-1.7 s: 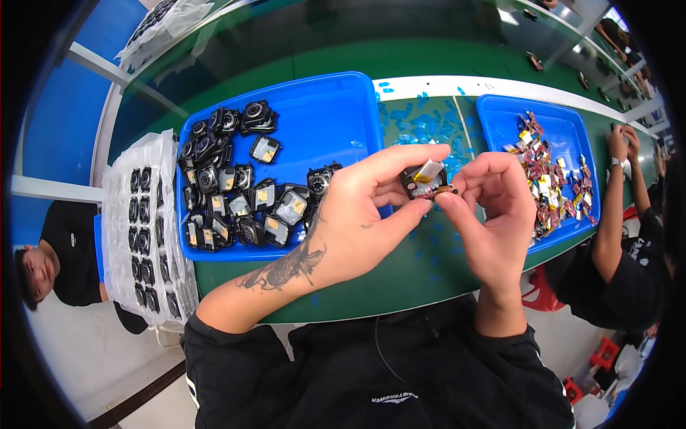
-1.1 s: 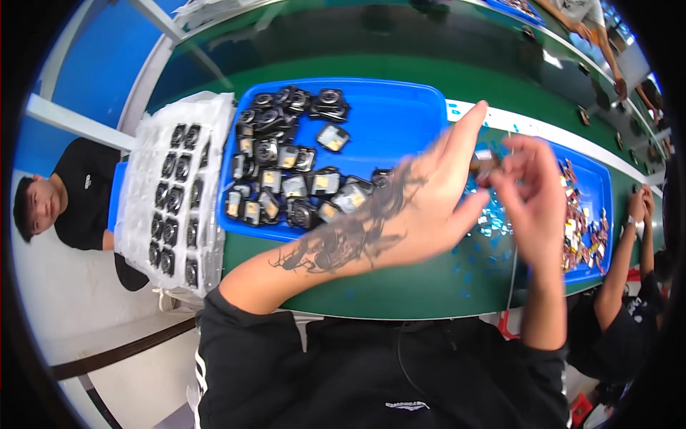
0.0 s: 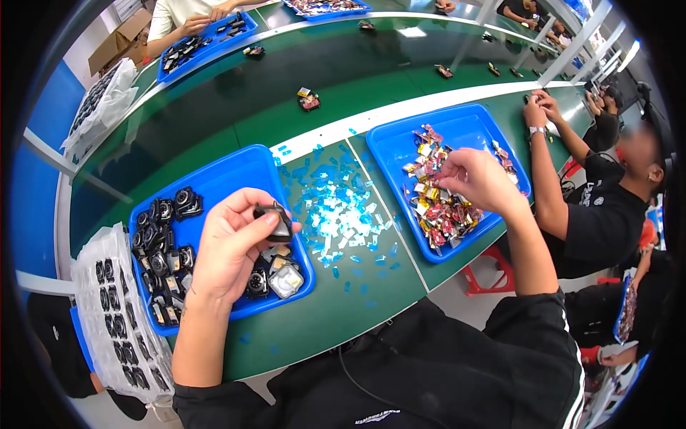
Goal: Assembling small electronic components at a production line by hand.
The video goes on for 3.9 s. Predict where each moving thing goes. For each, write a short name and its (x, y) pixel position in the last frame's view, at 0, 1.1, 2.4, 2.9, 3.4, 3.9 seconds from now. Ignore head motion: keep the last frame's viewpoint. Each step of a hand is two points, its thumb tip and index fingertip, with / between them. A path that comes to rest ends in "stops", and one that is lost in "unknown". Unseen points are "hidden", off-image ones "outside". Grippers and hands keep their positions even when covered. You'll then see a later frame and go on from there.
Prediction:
black square casing: (274, 222) (308, 252) (316, 242) (299, 225) (308, 215) (312, 219)
red circuit board with battery: (437, 178) (346, 247) (342, 246) (335, 229) (317, 248) (318, 252)
left hand: (273, 214)/(273, 199) (345, 266)/(348, 236) (327, 250)/(330, 242) (322, 233)/(321, 199) (315, 241)/(312, 187) (316, 242)/(316, 191)
right hand: (445, 184)/(452, 178) (358, 230)/(354, 229) (344, 218)/(345, 224) (348, 219)/(346, 209) (329, 230)/(323, 218) (325, 232)/(323, 221)

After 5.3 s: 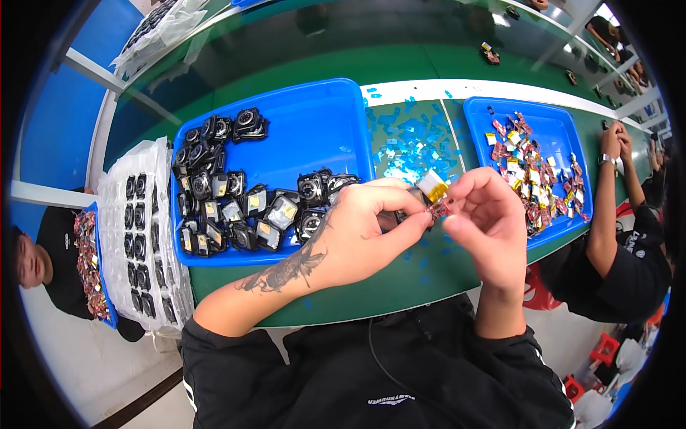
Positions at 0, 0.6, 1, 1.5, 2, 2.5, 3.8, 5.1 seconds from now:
black square casing: (405, 209) (410, 192) (412, 194) (403, 188) (407, 57) (458, 55) stops
red circuit board with battery: (436, 199) (427, 190) (425, 192) (419, 185) (406, 51) (459, 52) stops
black square casing: hidden hidden hidden hidden hidden (378, 150) (382, 148) (403, 199)
red circuit board with battery: hidden hidden hidden hidden hidden hidden (456, 188) (440, 215)
left hand: (418, 223)/(425, 220) (414, 212)/(429, 173) (414, 211)/(430, 168) (410, 206)/(411, 143) (320, 197)/(308, 173) (374, 189)/(381, 173) (421, 202)/(429, 159) (426, 219)/(433, 215)
right hand: (447, 217)/(455, 199) (433, 203)/(459, 194) (433, 201)/(460, 201) (419, 196)/(436, 161) (409, 59)/(420, 45) (392, 154)/(383, 161) (496, 189)/(498, 186) (439, 208)/(430, 195)

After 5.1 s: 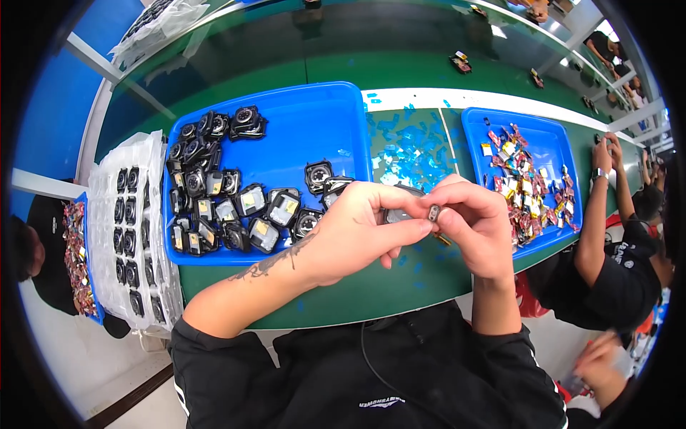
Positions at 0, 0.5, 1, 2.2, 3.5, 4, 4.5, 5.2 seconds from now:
black square casing: (401, 204) (413, 180) (415, 185) (414, 198) (417, 86) (410, 58) (460, 55) (460, 55)
red circuit board with battery: (437, 221) (414, 213) (411, 212) (429, 224) (423, 87) (408, 52) (457, 50) (457, 50)
left hand: (424, 224)/(430, 220) (399, 206)/(409, 151) (404, 210)/(420, 163) (406, 223)/(420, 211) (320, 178)/(331, 148) (311, 185)/(312, 154) (290, 155)/(287, 140) (371, 148)/(370, 134)
right hand: (435, 214)/(427, 201) (422, 200)/(422, 186) (418, 201)/(421, 193) (441, 210)/(444, 213) (429, 95)/(431, 71) (414, 65)/(428, 57) (421, 214)/(420, 201) (501, 123)/(506, 123)

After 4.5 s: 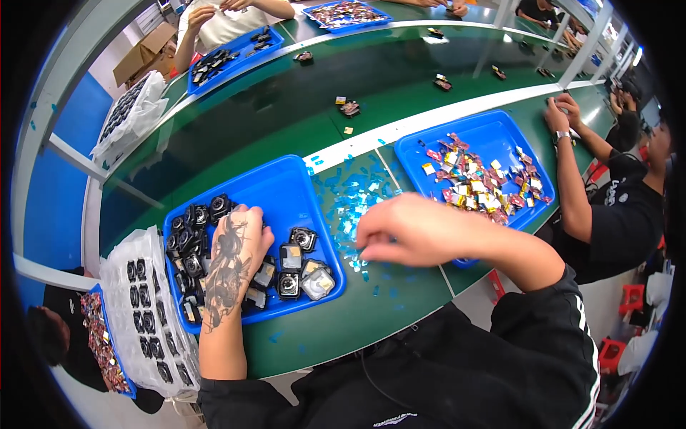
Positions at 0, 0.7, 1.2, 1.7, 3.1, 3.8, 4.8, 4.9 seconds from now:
black square casing: hidden (305, 213) (319, 230) (321, 230) (330, 216) (350, 213) (356, 222) (356, 223)
red circuit board with battery: hidden (446, 158) (364, 237) (354, 234) (355, 260) (355, 247) (355, 257) (356, 258)
left hand: (261, 227)/(256, 216) (309, 210)/(309, 198) (321, 211)/(319, 206) (351, 247)/(350, 228) (327, 220)/(324, 193) (347, 237)/(349, 196) (344, 240)/(353, 201) (344, 240)/(353, 202)
right hand: (372, 248)/(371, 237) (432, 139)/(437, 137) (383, 218)/(383, 207) (360, 232)/(361, 225) (365, 238)/(353, 225) (356, 228)/(356, 221) (361, 241)/(360, 236) (361, 241)/(360, 236)

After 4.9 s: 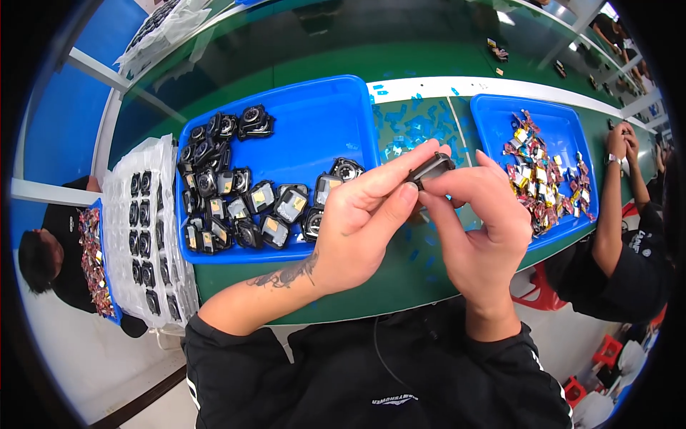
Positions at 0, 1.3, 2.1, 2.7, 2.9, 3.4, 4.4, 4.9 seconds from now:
black square casing: (431, 172) (432, 179) (400, 157) (430, 185) (424, 194) (427, 189) (414, 180) (397, 158)
red circuit board with battery: (419, 213) (424, 217) (413, 192) (442, 219) (424, 206) (436, 184) (419, 175) (395, 163)
left hand: (411, 188)/(430, 145) (405, 189)/(426, 146) (384, 161)/(397, 116) (416, 218)/(437, 196) (418, 220)/(431, 208) (421, 208)/(434, 159) (418, 198)/(416, 143) (410, 169)/(388, 107)
right hand: (429, 194)/(434, 189) (429, 193)/(465, 193) (433, 201)/(440, 173) (456, 206)/(462, 196) (451, 212)/(459, 198) (440, 202)/(466, 174) (427, 195)/(446, 161) (433, 154)/(439, 111)

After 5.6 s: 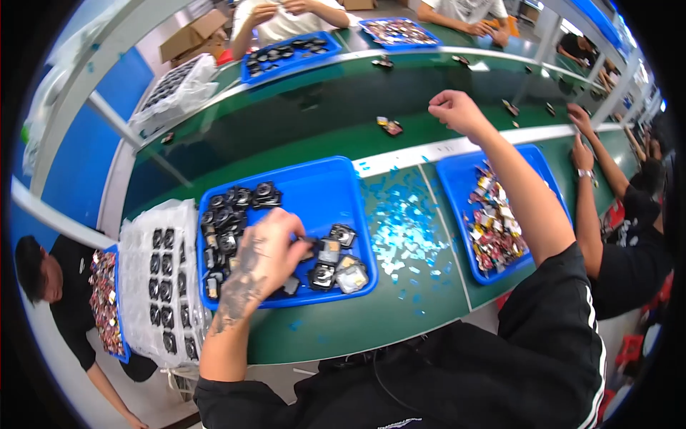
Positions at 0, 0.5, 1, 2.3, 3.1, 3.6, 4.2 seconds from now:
black square casing: (304, 247) (384, 198) (378, 201) (402, 209) (385, 207) (397, 210) (411, 208)
red circuit board with battery: hidden hidden (492, 187) (431, 239) (426, 224) (434, 223) (413, 233)
left hand: (306, 243)/(300, 235) (385, 192)/(385, 181) (381, 202)/(382, 182) (418, 244)/(420, 234) (411, 234)/(412, 225) (401, 221)/(407, 186) (405, 230)/(405, 194)
right hand: (430, 113)/(434, 110) (487, 188)/(491, 182) (498, 197)/(499, 183) (441, 220)/(438, 225) (427, 225)/(426, 215) (441, 218)/(442, 206) (417, 220)/(417, 213)

